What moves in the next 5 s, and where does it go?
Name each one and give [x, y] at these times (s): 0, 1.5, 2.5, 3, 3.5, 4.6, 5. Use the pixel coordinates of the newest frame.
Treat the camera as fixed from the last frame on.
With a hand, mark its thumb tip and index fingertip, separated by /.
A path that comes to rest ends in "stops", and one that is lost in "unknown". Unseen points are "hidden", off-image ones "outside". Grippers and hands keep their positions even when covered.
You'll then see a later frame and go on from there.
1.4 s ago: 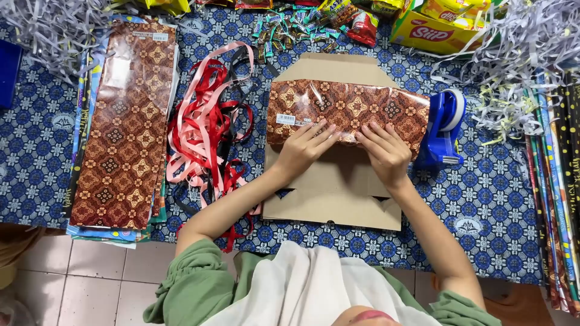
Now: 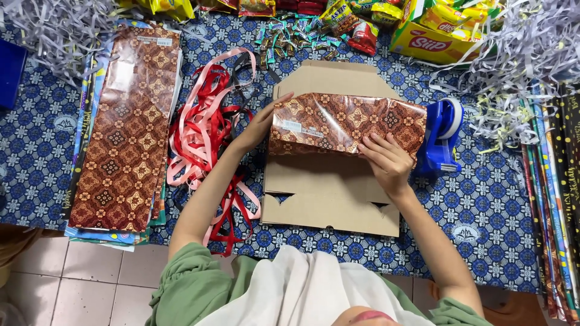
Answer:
box wrapped in brown batik paper: [348, 125] [341, 128] [339, 122] stops
left hand: [281, 107]/[293, 95] [268, 93]/[283, 84] [275, 126]/[272, 121] [269, 131]/[272, 119] [270, 130]/[277, 127] [270, 131]/[275, 129] [254, 123]/[252, 110]

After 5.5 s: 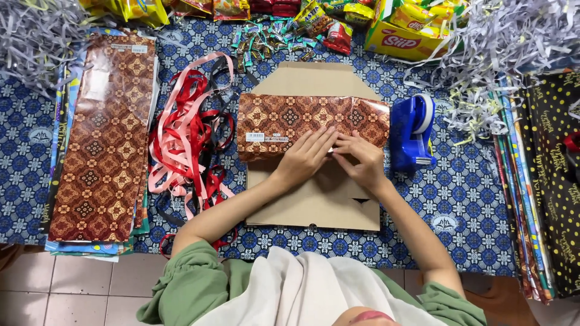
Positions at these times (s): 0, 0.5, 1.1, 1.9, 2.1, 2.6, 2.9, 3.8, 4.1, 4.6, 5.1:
right hand: [332, 150]/[334, 150] [378, 128]/[385, 135] [378, 130]/[391, 101] [378, 125]/[392, 99] [382, 120]/[397, 96] [393, 120]/[397, 102] [406, 142]/[404, 115] [374, 166]/[378, 169] [379, 163]/[381, 165] [394, 157]/[385, 160] [388, 150]/[382, 148]

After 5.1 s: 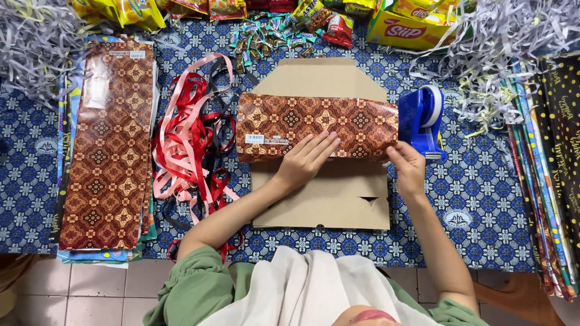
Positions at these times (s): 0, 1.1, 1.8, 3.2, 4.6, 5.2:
right hand: [389, 146]/[383, 144] [344, 145]/[343, 143] [435, 140]/[431, 148] [435, 170]/[437, 170] [348, 146]/[378, 116] [348, 147]/[376, 118]

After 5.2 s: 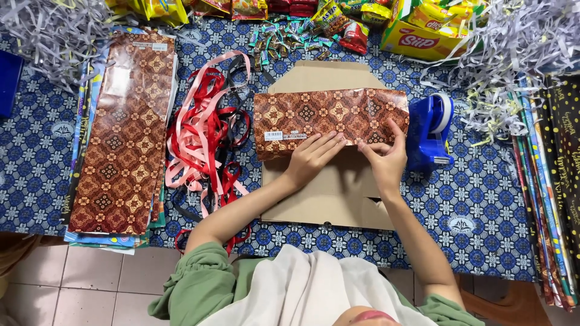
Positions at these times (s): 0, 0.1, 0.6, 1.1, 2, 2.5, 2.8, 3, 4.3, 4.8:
box wrapped in brown batik paper: [331, 120] [330, 120] [329, 119] [330, 120] [331, 119] [331, 120] [331, 120] [331, 120] [338, 105] [336, 103]
right hand: [361, 146]/[391, 119] [360, 145]/[390, 118] [355, 148]/[379, 118] [360, 149]/[370, 126] [444, 152]/[445, 154] [445, 164]/[444, 165] [436, 172]/[436, 170] [442, 184]/[442, 184] [359, 128]/[372, 119] [368, 121]/[391, 100]

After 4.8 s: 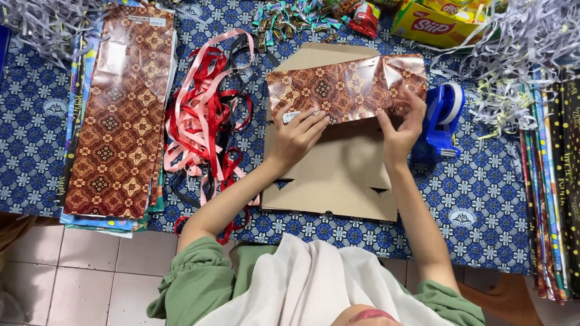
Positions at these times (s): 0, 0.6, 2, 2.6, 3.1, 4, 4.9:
box wrapped in brown batik paper: [347, 91] [347, 90] [351, 89] [350, 89] [346, 105] [349, 108] [345, 118]
left hand: [324, 126]/[328, 120] [322, 125]/[325, 118] [320, 126]/[330, 119] [321, 129]/[333, 120] [314, 107]/[318, 88] [307, 108]/[320, 92] [324, 49]/[334, 53]
right hand: [380, 112]/[406, 90] [335, 126]/[353, 112] [331, 127]/[346, 130] [339, 124]/[348, 127] [372, 107]/[385, 94] [368, 114]/[384, 85] [362, 96]/[376, 78]

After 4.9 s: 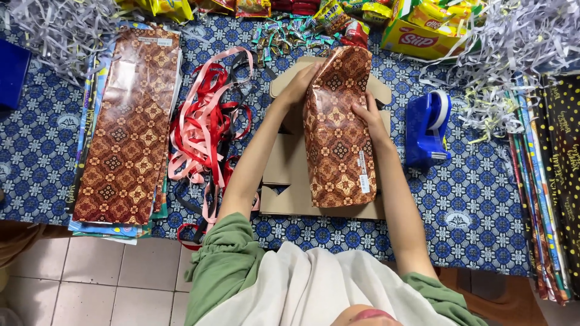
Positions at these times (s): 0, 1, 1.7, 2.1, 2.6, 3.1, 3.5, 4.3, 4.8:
box wrapped in brown batik paper: [339, 128] [338, 136] [339, 142] [341, 117] [344, 118] [330, 90] [329, 86] stops
left hand: [316, 65]/[326, 69] [335, 36]/[328, 54] [346, 64]/[334, 72] [343, 46]/[339, 31] [343, 127]/[315, 89] [325, 92]/[304, 75] [318, 95]/[297, 74] [318, 97]/[296, 74] [322, 90]/[298, 74]
right hand: [354, 107]/[366, 90] [345, 113]/[372, 82] [347, 117]/[360, 81] [364, 104]/[376, 91] [374, 101]/[381, 92] [374, 129]/[366, 106] [304, 165]/[326, 175] [316, 150]/[327, 138] [315, 155]/[313, 165]

